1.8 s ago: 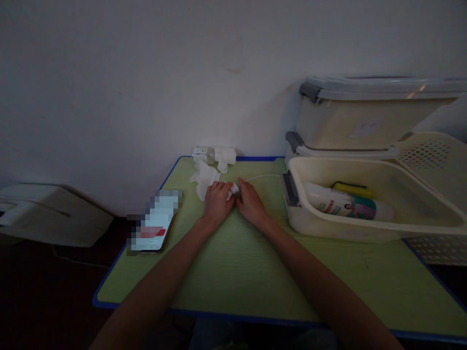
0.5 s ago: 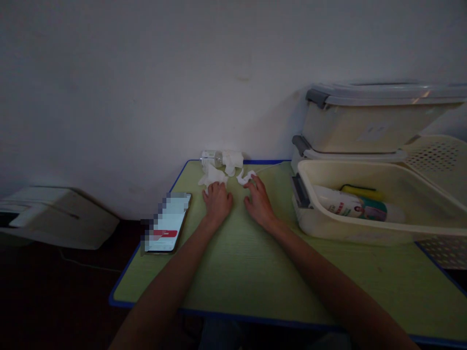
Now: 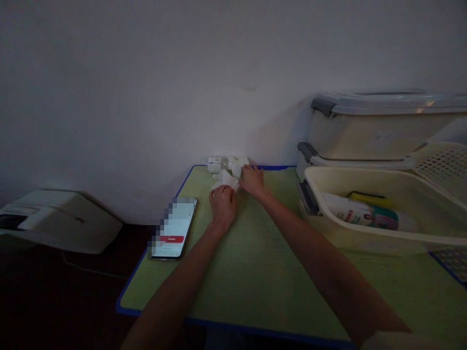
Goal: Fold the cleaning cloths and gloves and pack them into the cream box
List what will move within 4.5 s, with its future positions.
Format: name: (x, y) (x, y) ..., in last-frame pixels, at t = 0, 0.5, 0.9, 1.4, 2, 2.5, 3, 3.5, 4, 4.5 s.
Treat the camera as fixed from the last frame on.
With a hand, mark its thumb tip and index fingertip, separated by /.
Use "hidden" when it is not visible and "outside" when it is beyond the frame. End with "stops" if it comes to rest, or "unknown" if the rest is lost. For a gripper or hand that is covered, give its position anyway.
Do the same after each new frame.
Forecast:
white disposable glove: (238, 164) (240, 178) (287, 198) (291, 229) (267, 264) (272, 266) (261, 264) (261, 264) (261, 264) (245, 252)
left hand: (230, 194)/(235, 192) (238, 191)/(228, 173) (259, 201)/(252, 202) (235, 188)/(227, 194) (254, 228)/(256, 223) (262, 265)/(266, 241) unknown
right hand: (244, 178)/(239, 169) (254, 190)/(248, 162) (306, 201)/(305, 193) (358, 227)/(345, 233) (330, 268)/(314, 265) (290, 254)/(278, 254) (285, 287)/(274, 252) (254, 253)/(252, 222) (256, 263)/(251, 230) (254, 264)/(248, 234)

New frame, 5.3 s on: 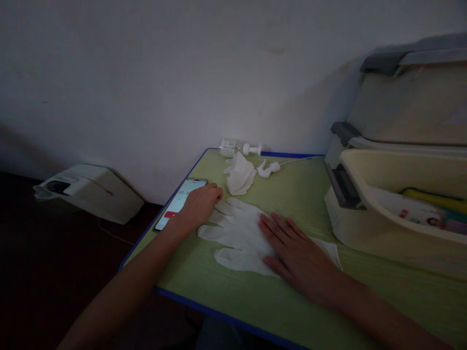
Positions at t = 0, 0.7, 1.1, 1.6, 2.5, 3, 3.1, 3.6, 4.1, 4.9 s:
left hand: (214, 197)/(218, 203) (226, 195)/(226, 197) (218, 198)/(217, 198) (210, 202)/(212, 201) (199, 221)/(198, 220) (216, 249)/(212, 256) (215, 248)/(212, 254) (209, 243)/(207, 250) (214, 244)/(210, 254) (217, 252)/(217, 250)

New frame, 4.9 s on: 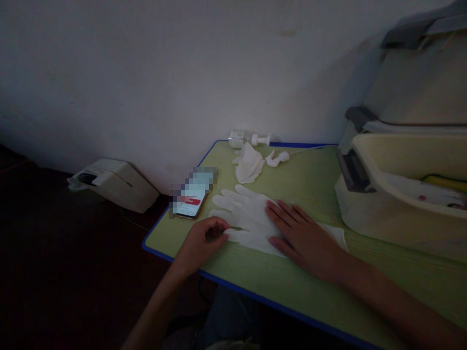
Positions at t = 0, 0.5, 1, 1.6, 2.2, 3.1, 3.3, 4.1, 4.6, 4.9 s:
white disposable glove: (259, 222) (259, 221) (259, 221) (258, 221) (257, 220) (274, 232) stops
white disposable glove: (249, 163) (249, 163) (249, 163) (249, 163) (249, 163) (249, 163) (249, 163) (257, 158) (302, 214) (304, 212)
left hand: (226, 233)/(227, 232) (225, 227)/(224, 226) (225, 230)/(226, 231) (227, 231)/(228, 223) (225, 231)/(230, 222) (227, 229)/(227, 227) (233, 220)/(233, 220) (261, 150)/(258, 156) (308, 202)/(301, 209) (269, 204)/(286, 183)

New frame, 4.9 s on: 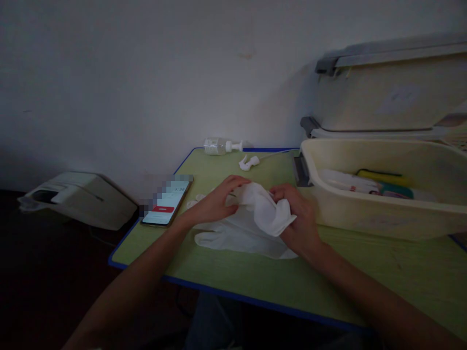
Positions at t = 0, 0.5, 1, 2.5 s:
white disposable glove: (266, 208) (265, 197) (253, 202) (243, 227)
left hand: (238, 204)/(251, 183) (219, 174)/(226, 171) (197, 174)/(192, 180) (218, 202)/(218, 204)
right hand: (270, 208)/(272, 208) (282, 200)/(286, 206) (299, 200)/(303, 218) (301, 250)/(287, 248)

